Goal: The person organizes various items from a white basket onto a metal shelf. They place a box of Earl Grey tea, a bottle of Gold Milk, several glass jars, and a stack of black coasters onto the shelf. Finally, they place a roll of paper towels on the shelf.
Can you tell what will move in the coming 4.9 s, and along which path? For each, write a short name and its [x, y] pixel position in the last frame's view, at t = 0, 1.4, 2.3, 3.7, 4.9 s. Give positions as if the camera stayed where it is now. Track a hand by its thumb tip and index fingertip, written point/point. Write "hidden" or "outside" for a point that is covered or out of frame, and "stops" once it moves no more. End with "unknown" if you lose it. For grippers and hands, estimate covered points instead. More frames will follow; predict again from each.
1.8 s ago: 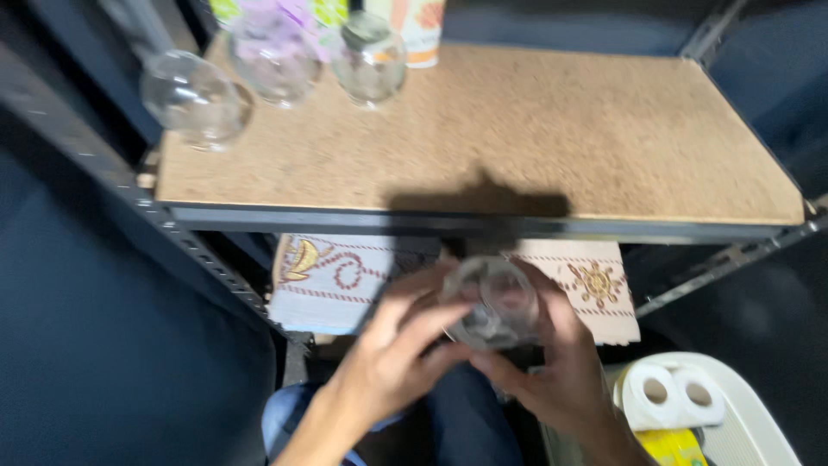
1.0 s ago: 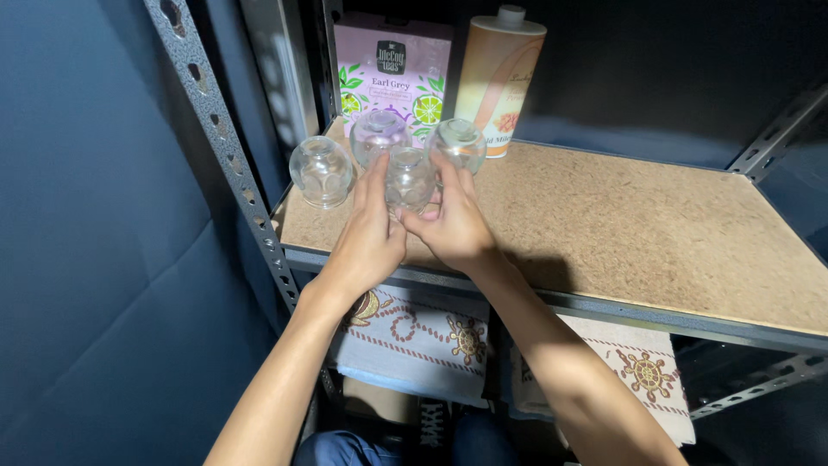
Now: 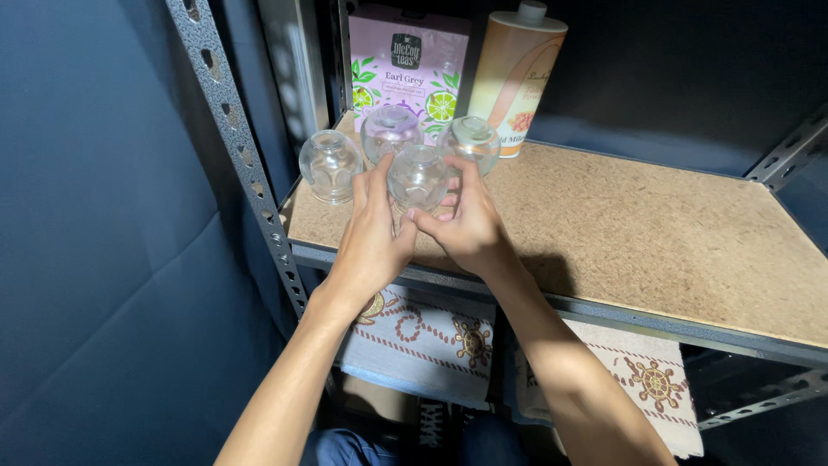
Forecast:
left hand: [403, 219]/[388, 155] [346, 201]/[327, 141] [349, 205]/[288, 125] outside outside
right hand: [412, 213]/[444, 161] [406, 213]/[440, 162] [410, 211]/[439, 157] outside outside

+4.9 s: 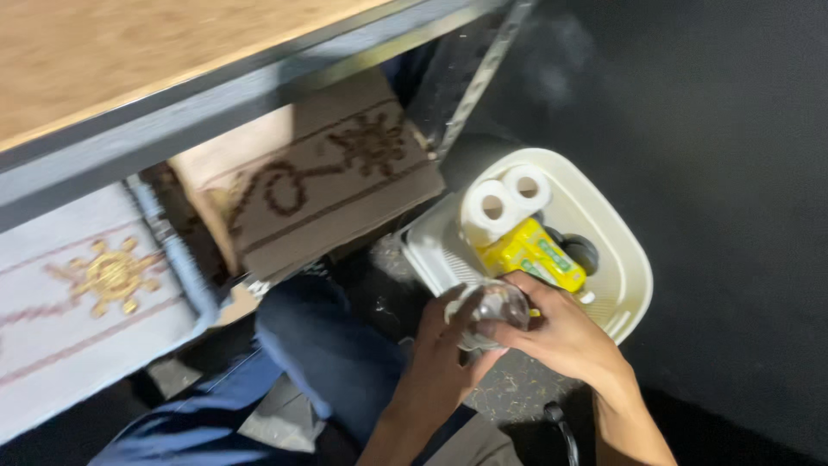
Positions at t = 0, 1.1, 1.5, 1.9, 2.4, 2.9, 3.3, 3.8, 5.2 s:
clear round glass jar: [489, 313] hidden outside hidden outside outside outside outside outside
left hand: [505, 349]/[480, 293] outside outside outside outside unknown
right hand: [488, 326]/[492, 297] outside outside outside outside outside outside outside outside

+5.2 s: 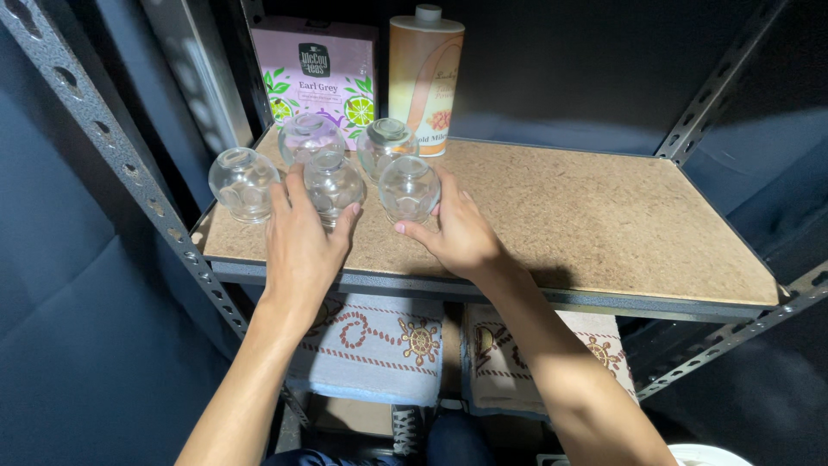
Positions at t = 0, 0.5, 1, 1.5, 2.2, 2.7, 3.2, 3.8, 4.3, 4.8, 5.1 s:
round black coaster: hidden hidden outside outside outside outside [550, 399] [483, 199] [480, 183] stops
left hand: [355, 208]/[298, 163] [355, 239]/[288, 177] outside outside outside outside [527, 403]/[520, 388] [512, 282]/[486, 247] [521, 283]/[485, 245] stops
right hand: [393, 224]/[432, 167] [407, 230]/[460, 169] outside/[535, 464] outside outside outside [530, 459]/[578, 364] [464, 228]/[496, 189] [467, 209]/[507, 164] [470, 201]/[507, 160] [472, 202]/[509, 161]

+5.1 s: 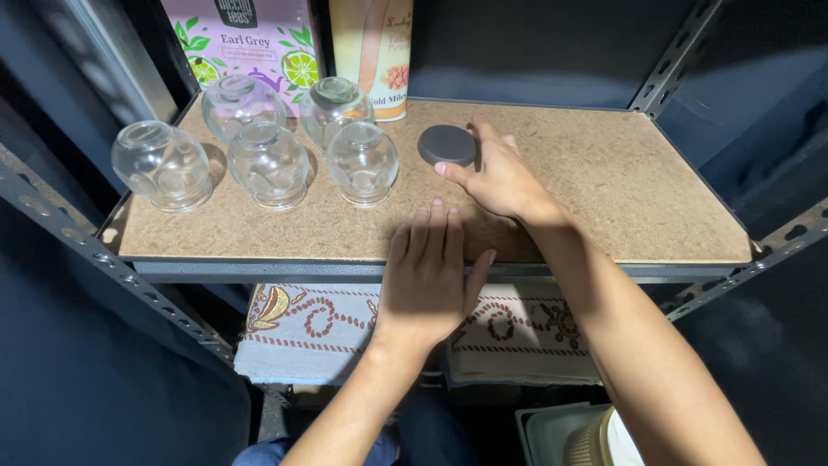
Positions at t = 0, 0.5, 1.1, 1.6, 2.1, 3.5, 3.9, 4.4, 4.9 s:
round black coaster: outside outside outside outside outside [590, 417] [497, 164] [450, 136] [447, 134]
left hand: [493, 254]/[454, 214] [495, 254]/[455, 216] [490, 254]/[452, 215] [597, 353]/[609, 320] outside [567, 421]/[563, 384] [478, 235]/[460, 175] [476, 226]/[454, 203] [467, 209]/[456, 171]
right hand: [439, 170]/[477, 122] [437, 169]/[479, 120] [498, 249]/[514, 193] outside outside [565, 455]/[615, 385] [484, 200]/[514, 130] [427, 163]/[472, 106] [439, 171]/[472, 114]

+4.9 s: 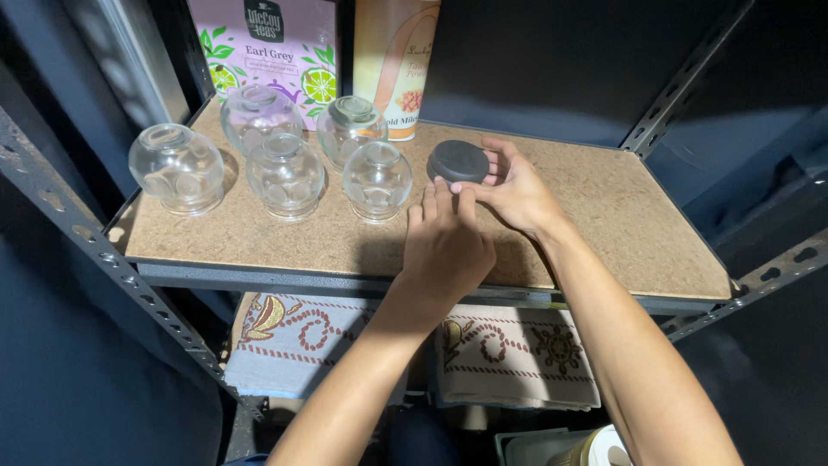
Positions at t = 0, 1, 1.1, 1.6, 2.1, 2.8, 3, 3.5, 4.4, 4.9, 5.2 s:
round black coaster: hidden hidden hidden hidden hidden hidden outside outside outside [547, 228] [475, 138]
left hand: [474, 233]/[466, 196] [467, 234]/[463, 199] [468, 233]/[462, 198] [468, 231]/[461, 199] [517, 267]/[512, 249] outside outside outside outside [544, 223]/[534, 214] [468, 144]/[445, 130]
right hand: [448, 195]/[481, 143] [445, 193]/[484, 147] [445, 196]/[487, 148] [445, 191]/[482, 144] [502, 265]/[524, 197] outside outside outside outside [529, 283]/[596, 194] [467, 175]/[495, 121]

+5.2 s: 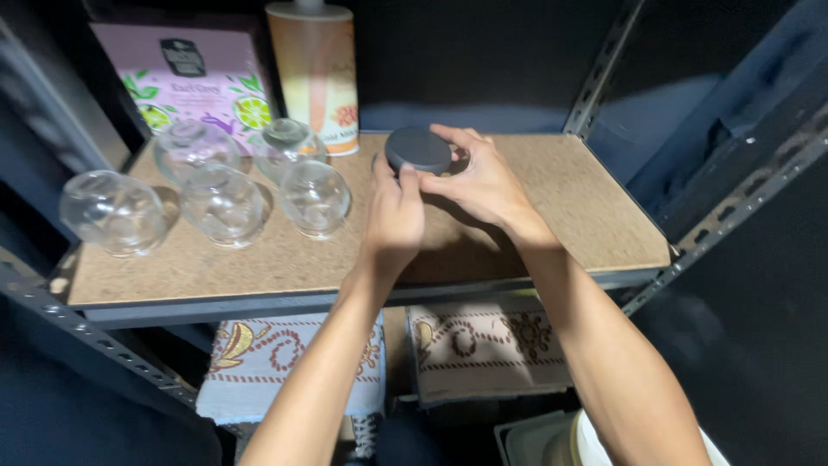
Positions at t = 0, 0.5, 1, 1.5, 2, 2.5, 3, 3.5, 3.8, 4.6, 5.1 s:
round black coaster: [418, 150] [406, 149] [402, 152] [401, 151] [400, 151] [404, 160] [404, 160] hidden hidden hidden hidden
left hand: [408, 158]/[388, 146] [396, 209]/[367, 159] [394, 207]/[368, 155] [398, 204]/[369, 157] [400, 205]/[367, 156] [402, 203]/[365, 157] [462, 278]/[480, 221] outside outside outside outside
right hand: [411, 188]/[434, 132] [400, 182]/[423, 132] [398, 184]/[422, 132] [395, 185]/[423, 126] [390, 182]/[421, 118] [387, 189]/[421, 117] [474, 252]/[491, 206] outside outside outside outside

